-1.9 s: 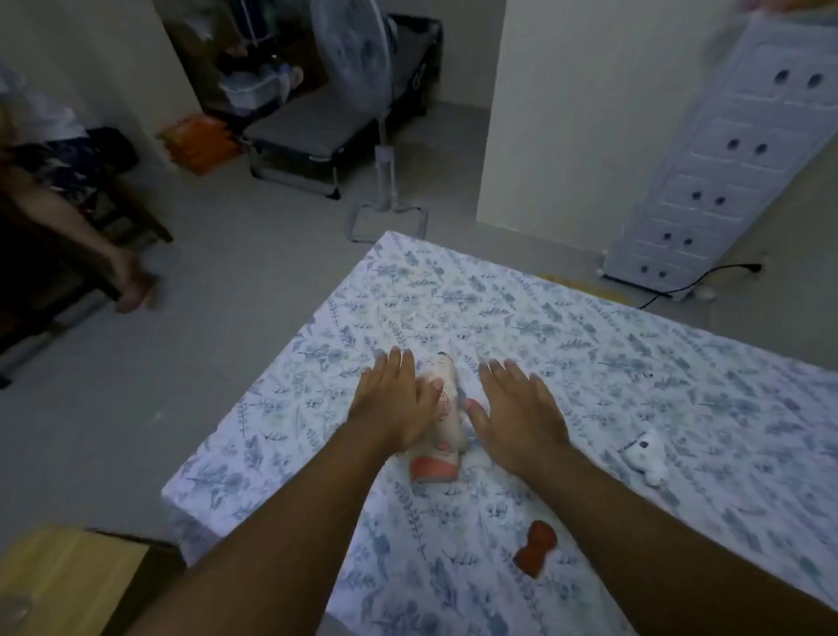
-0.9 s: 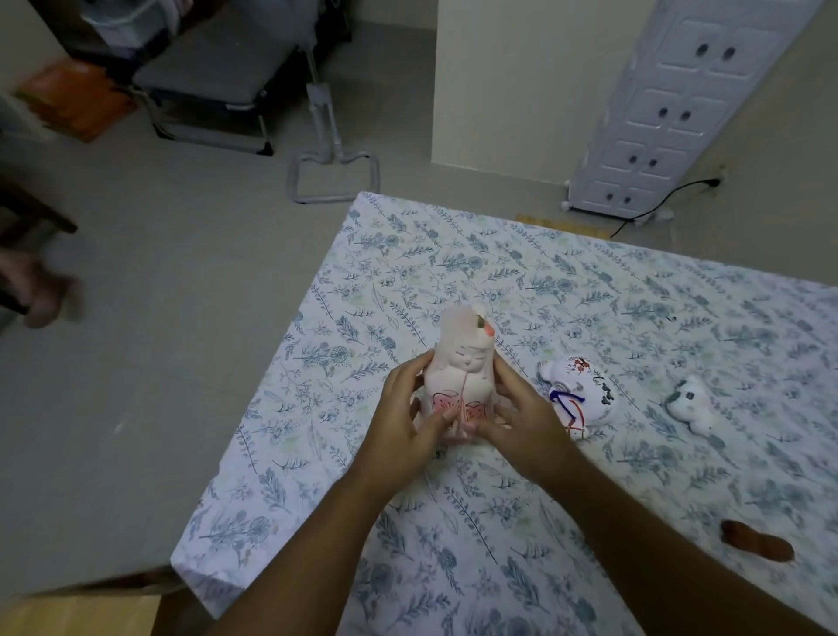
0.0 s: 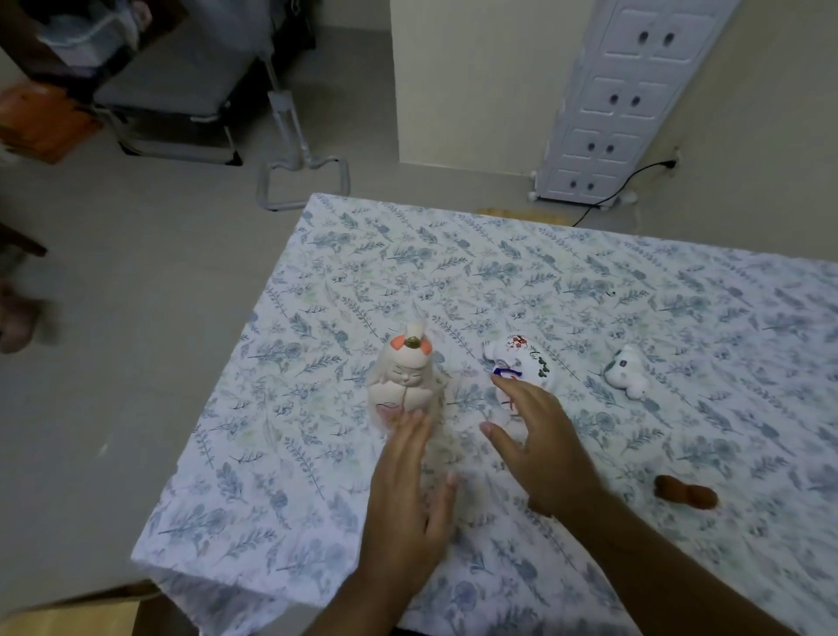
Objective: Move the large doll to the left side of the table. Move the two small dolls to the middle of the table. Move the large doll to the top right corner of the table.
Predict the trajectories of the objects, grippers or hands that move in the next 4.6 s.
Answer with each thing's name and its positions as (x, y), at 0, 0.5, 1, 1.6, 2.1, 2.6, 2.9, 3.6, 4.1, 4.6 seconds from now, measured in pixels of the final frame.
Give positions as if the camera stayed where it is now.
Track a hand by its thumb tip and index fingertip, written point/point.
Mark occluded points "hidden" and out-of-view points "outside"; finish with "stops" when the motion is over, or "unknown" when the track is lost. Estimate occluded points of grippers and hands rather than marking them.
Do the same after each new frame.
large cream ceramic doll: (406, 380) (406, 380) (406, 380) (406, 380) (406, 380) (406, 380) (406, 380) (406, 380) (404, 381) (475, 347)
white figurine with blue ribbon: (517, 363) (521, 364) (540, 348) (539, 354) stops
small white figurine: (627, 371) (628, 368) (605, 371) (596, 372) stops
small brown wooden peg figure: (545, 489) (545, 489) (545, 489) (545, 489) (549, 477) (561, 481) (560, 454) stops
small brown wooden peg figure: (686, 493) (686, 493) (686, 493) (686, 493) (690, 492) (648, 495) (605, 463) stops
left hand: (464, 465)/(439, 410) (540, 369)/(484, 343) (560, 369)/(521, 318) (558, 383)/(525, 333) (559, 485)/(552, 474) (576, 491)/(562, 457) (571, 474)/(568, 448) (554, 476)/(535, 440) (390, 390)/(359, 350) (456, 354)/(455, 304)
right hand: (491, 425)/(501, 380) (622, 378)/(643, 351) (599, 389)/(601, 353) (588, 394)/(594, 349) (678, 477)/(693, 458) (627, 493)/(627, 471) (593, 477)/(587, 440) (579, 489)/(590, 442) (410, 422)/(415, 352) (462, 391)/(485, 325)

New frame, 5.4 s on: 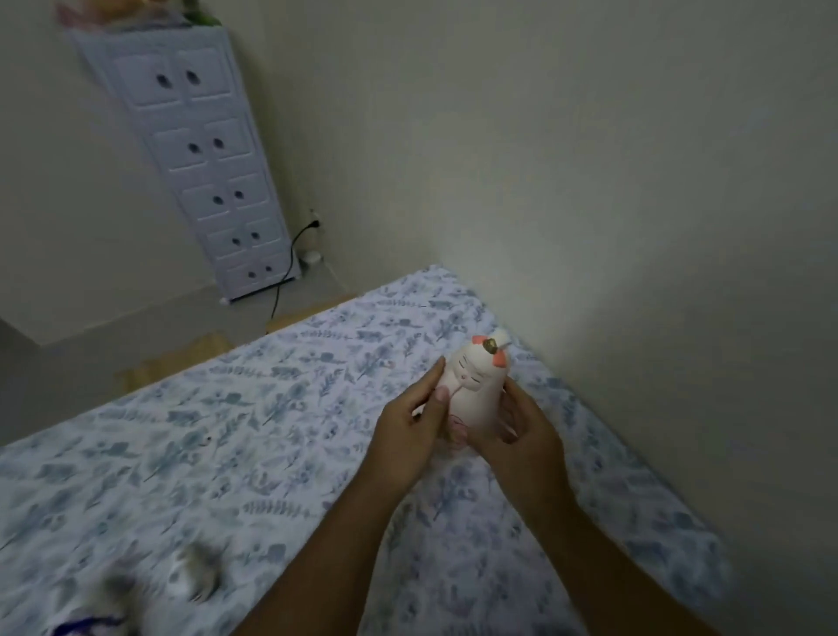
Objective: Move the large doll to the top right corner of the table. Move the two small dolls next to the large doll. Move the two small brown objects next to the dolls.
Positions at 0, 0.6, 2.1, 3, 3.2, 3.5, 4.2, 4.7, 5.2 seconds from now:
large cream ceramic doll: (474, 386) (495, 307) stops
white figurine with blue ribbon: (89, 611) hidden hidden (372, 443) (467, 399) (534, 380) (523, 386) stops
small white figurine: (191, 573) (191, 573) (191, 573) (415, 454) (513, 422) (554, 415) (553, 427) stops
left hand: (446, 383)/(446, 356) (473, 298)/(468, 282) (103, 615)/(24, 588) (380, 467)/(369, 436) (473, 418)/(464, 388) (531, 395)/(523, 367) (526, 407)/(513, 378) (430, 470)/(392, 428) outside
right hand: (457, 424)/(485, 368) (484, 326)/(505, 297) (175, 626)/(168, 546) (410, 481)/(425, 434) (497, 440)/(514, 404) (533, 426)/(553, 402) (532, 439)/(552, 414) (464, 477)/(485, 430) outside/(257, 630)

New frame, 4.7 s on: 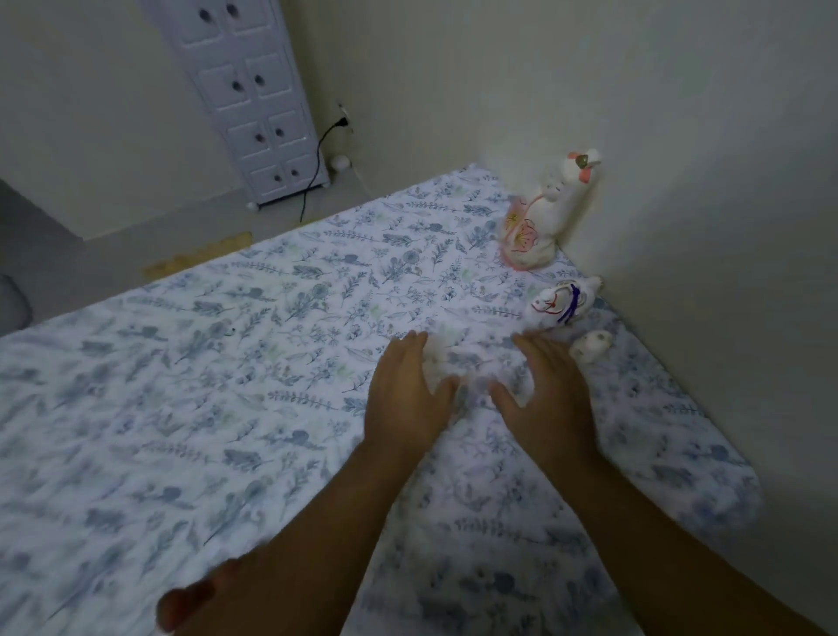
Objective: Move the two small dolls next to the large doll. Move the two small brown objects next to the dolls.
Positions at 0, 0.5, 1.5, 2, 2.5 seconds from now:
small brown wooden peg figure: (181, 606) (181, 606) (459, 487) (654, 392) (651, 392)
small brown wooden peg figure: (228, 572) (322, 542) (510, 483) (681, 426) (679, 428)
left hand: (455, 374)/(418, 330) (230, 602)/(194, 524) (466, 490)/(472, 487) (645, 395)/(656, 381) (645, 409)/(652, 394)
right hand: (490, 385)/(518, 340) (268, 587)/(281, 497) (508, 484)/(522, 500) (666, 421)/(666, 432) (659, 423)/(660, 422)

